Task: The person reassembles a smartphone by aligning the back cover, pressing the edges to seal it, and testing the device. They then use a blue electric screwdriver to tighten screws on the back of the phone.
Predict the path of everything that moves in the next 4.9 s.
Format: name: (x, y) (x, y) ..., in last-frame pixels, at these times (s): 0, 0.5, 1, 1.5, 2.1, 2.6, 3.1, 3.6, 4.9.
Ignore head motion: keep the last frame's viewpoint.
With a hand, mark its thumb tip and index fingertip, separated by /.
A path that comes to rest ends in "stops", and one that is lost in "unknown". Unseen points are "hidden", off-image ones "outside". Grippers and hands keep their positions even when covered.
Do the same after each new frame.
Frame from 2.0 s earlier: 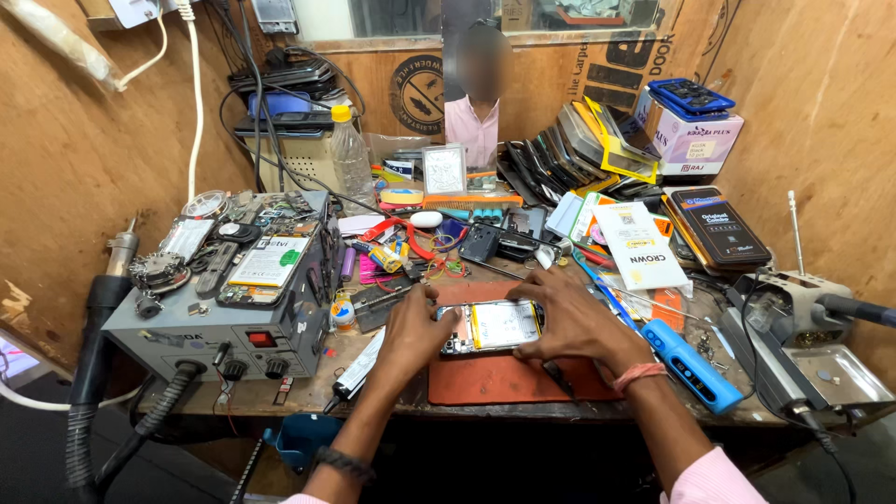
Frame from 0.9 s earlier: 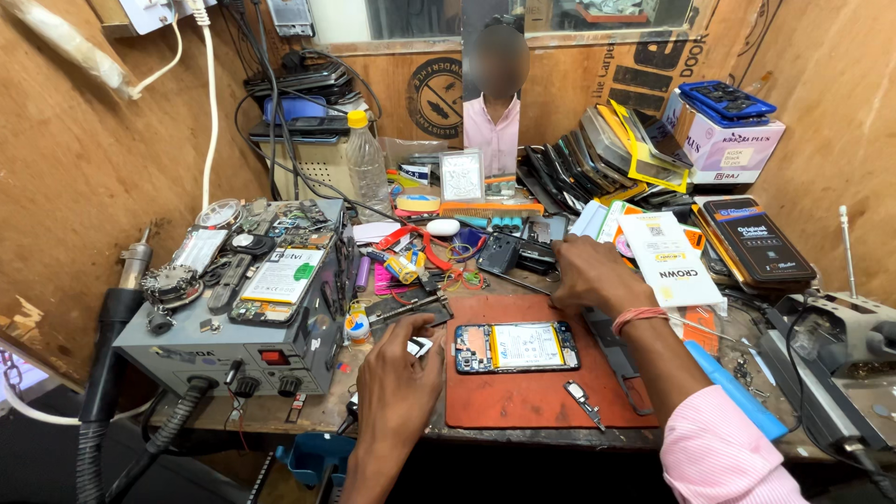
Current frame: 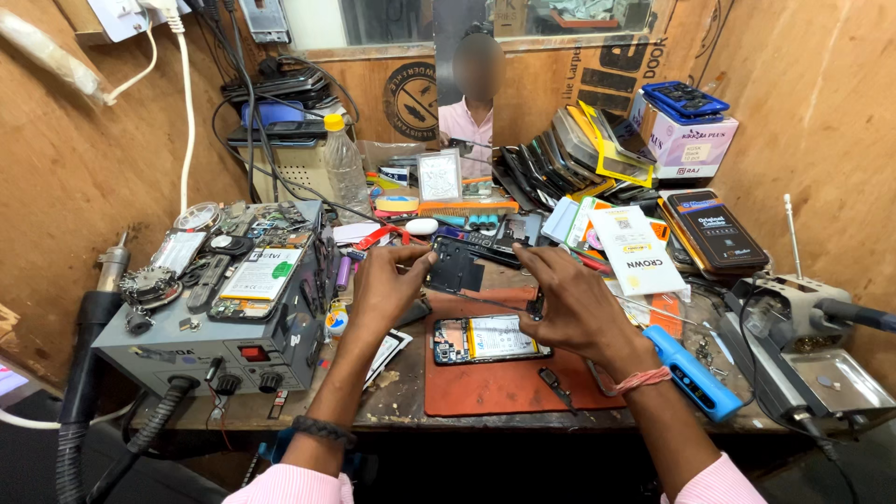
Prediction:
black phone housing frame: (484, 274) (486, 277) (488, 284) (477, 298) (494, 325) (495, 334) stops
left hand: (432, 257)/(426, 248) (430, 258)/(430, 252) (429, 262)/(430, 252) (413, 295)/(432, 252) (449, 359)/(452, 288) (445, 372)/(444, 313) (442, 374)/(445, 317) (444, 377)/(449, 321) (443, 369)/(451, 305)
right hand: (528, 320)/(519, 245) (524, 278)/(527, 249) (533, 270)/(507, 306) (527, 326)/(514, 295) (534, 349)/(517, 292) (531, 365)/(522, 303) (533, 371)/(520, 314) (521, 367)/(519, 314) (524, 368)/(517, 310)

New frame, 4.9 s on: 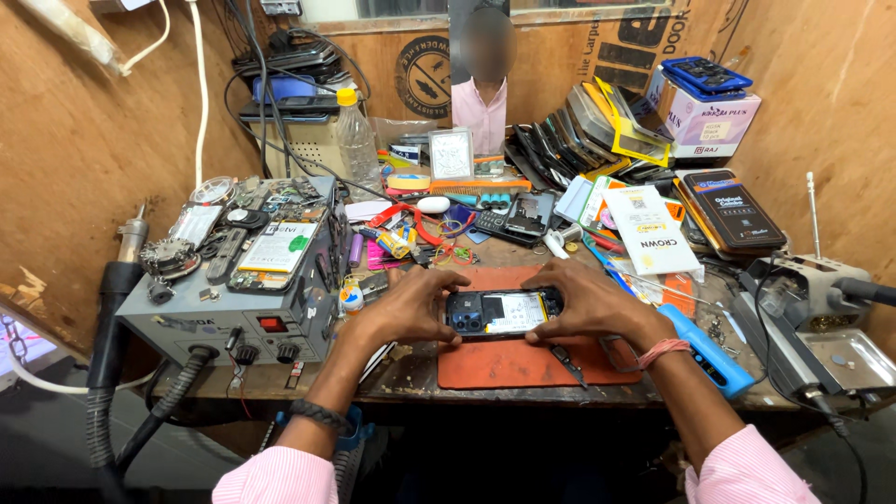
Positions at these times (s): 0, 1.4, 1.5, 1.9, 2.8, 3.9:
left hand: (454, 345)/(462, 282) (451, 347)/(460, 286) (452, 343)/(460, 282) (446, 326)/(466, 272) (451, 341)/(459, 284) (475, 347)/(464, 303)

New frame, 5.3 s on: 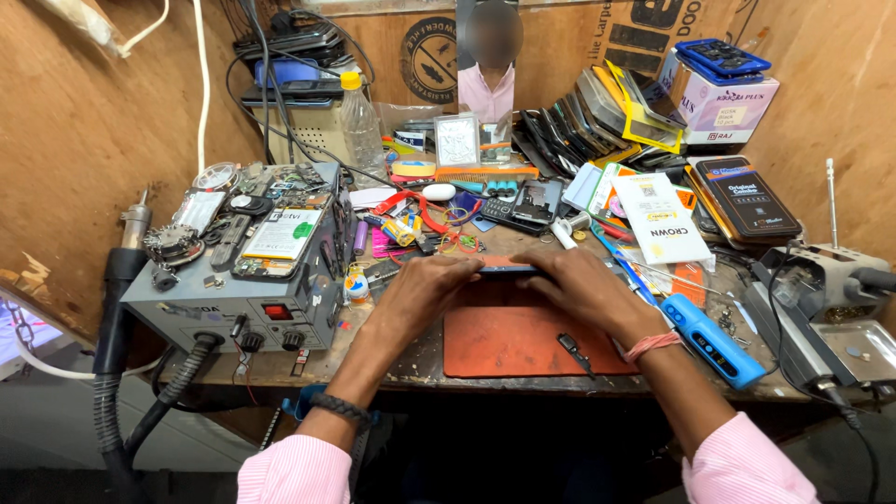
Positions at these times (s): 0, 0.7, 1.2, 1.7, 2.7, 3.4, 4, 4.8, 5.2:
smartphone with exposed battery: (504, 273) (525, 286) (544, 299) (544, 300) (521, 287) (513, 286) (527, 307) (539, 301) (552, 301)
black phone housing frame: (504, 270) (525, 282) (544, 294) (547, 299) (521, 281) (510, 280) (527, 304) (539, 298) (552, 298)
left hand: (471, 280)/(480, 263) (496, 288)/(499, 272) (536, 299)/(537, 286) (541, 309)/(549, 302) (504, 283)/(518, 254) (474, 277)/(475, 254) (484, 318)/(484, 302) (527, 306)/(526, 292) (544, 316)/(545, 291)
right hand: (524, 284)/(516, 254) (542, 300)/(542, 276) (565, 310)/(561, 287) (565, 318)/(562, 294) (541, 288)/(534, 256) (534, 296)/(528, 268) (546, 316)/(546, 281) (553, 312)/(550, 296) (570, 310)/(566, 290)

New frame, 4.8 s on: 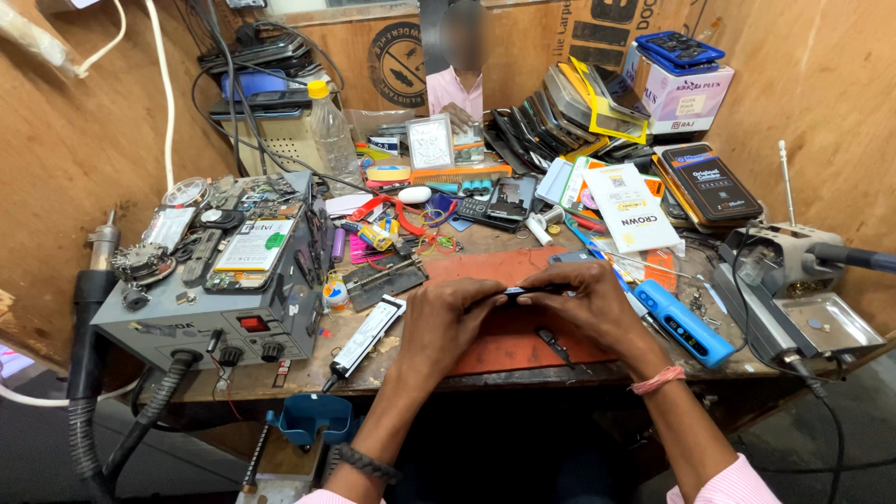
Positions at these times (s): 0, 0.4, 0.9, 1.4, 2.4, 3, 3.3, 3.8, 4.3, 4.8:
smartphone with exposed battery: (514, 294) (526, 293) (535, 282) (515, 283) (493, 279) (491, 294) (492, 297) (499, 297) (499, 296) (511, 299)
black phone housing frame: (514, 291) (526, 290) (535, 278) (515, 278) (490, 274) (491, 290) (492, 294) (499, 294) (499, 294) (511, 296)
left hand: (502, 299)/(500, 286) (518, 308)/(518, 284) (515, 288)/(514, 272) (486, 291)/(488, 269) (446, 268)/(446, 245) (478, 297)/(476, 277) (479, 303)/(478, 286) (474, 301)/(484, 284) (475, 302)/(483, 283) (490, 301)/(491, 289)
right hand: (529, 304)/(525, 289) (545, 301)/(540, 281) (548, 293)/(544, 270) (537, 289)/(531, 265) (514, 296)/(515, 265) (501, 302)/(503, 280) (498, 305)/(500, 289) (500, 303)/(501, 287) (499, 303)/(500, 286) (511, 307)/(514, 287)

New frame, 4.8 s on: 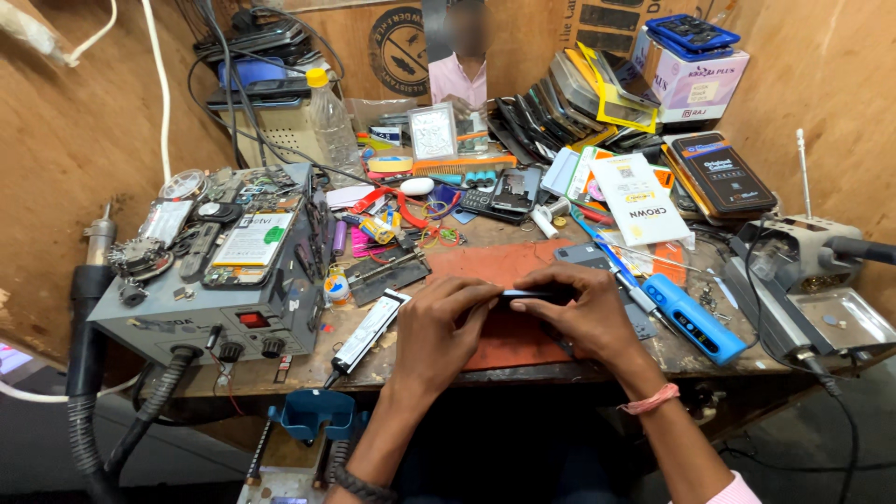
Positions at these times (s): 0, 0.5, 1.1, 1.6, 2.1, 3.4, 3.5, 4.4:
smartphone with exposed battery: (515, 297) (518, 291) (511, 292) (510, 292) (512, 290) (501, 291) (501, 286) (515, 263)
black phone housing frame: (515, 294) (518, 288) (511, 286) (510, 287) (512, 285) (499, 289) (498, 283) (512, 262)
left hand: (494, 300)/(495, 287) (505, 297)/(504, 283) (500, 297)/(486, 266) (487, 294)/(483, 282) (486, 298)/(489, 265) (464, 319)/(450, 267) (458, 301)/(428, 255) (475, 269)/(470, 248)
right hand: (515, 305)/(518, 284) (522, 299)/(522, 283) (531, 298)/(531, 281) (528, 301)/(530, 281) (529, 299)/(528, 279) (501, 334)/(520, 264) (498, 327)/(525, 264) (530, 264)/(493, 263)

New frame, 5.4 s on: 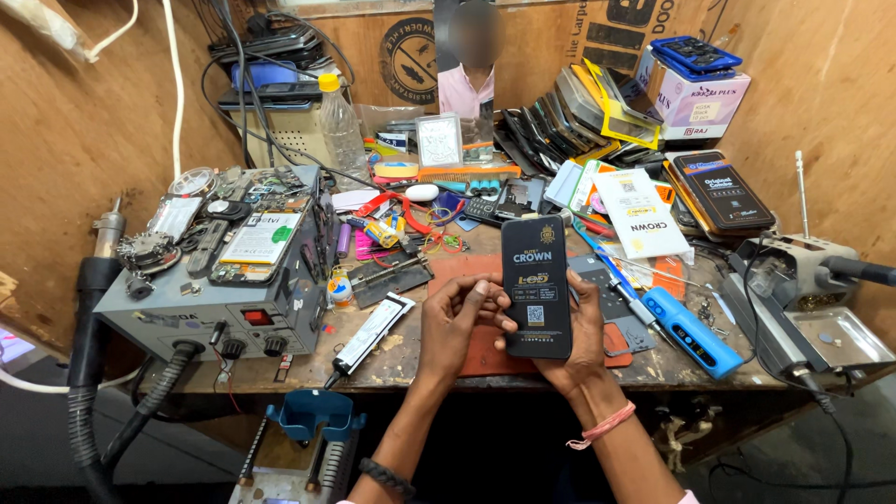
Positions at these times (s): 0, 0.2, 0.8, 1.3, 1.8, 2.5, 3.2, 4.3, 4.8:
smartphone with exposed battery: (536, 287) (538, 288) (537, 288) (535, 288) (534, 289) (540, 275) (486, 304) (495, 306) (495, 305)
left hand: (481, 285)/(497, 280) (482, 286)/(496, 279) (485, 291)/(497, 281) (487, 292)/(497, 283) (489, 293)/(497, 283) (464, 281)/(473, 271) (467, 332)/(458, 260) (506, 341)/(521, 330) (495, 338)/(509, 321)
right hand: (574, 268)/(508, 272) (576, 269)/(507, 273) (576, 269)/(499, 275) (574, 269)/(498, 277) (573, 271)/(498, 278) (580, 250)/(503, 259) (483, 338)/(485, 276) (571, 327)/(580, 320) (567, 337)/(557, 324)

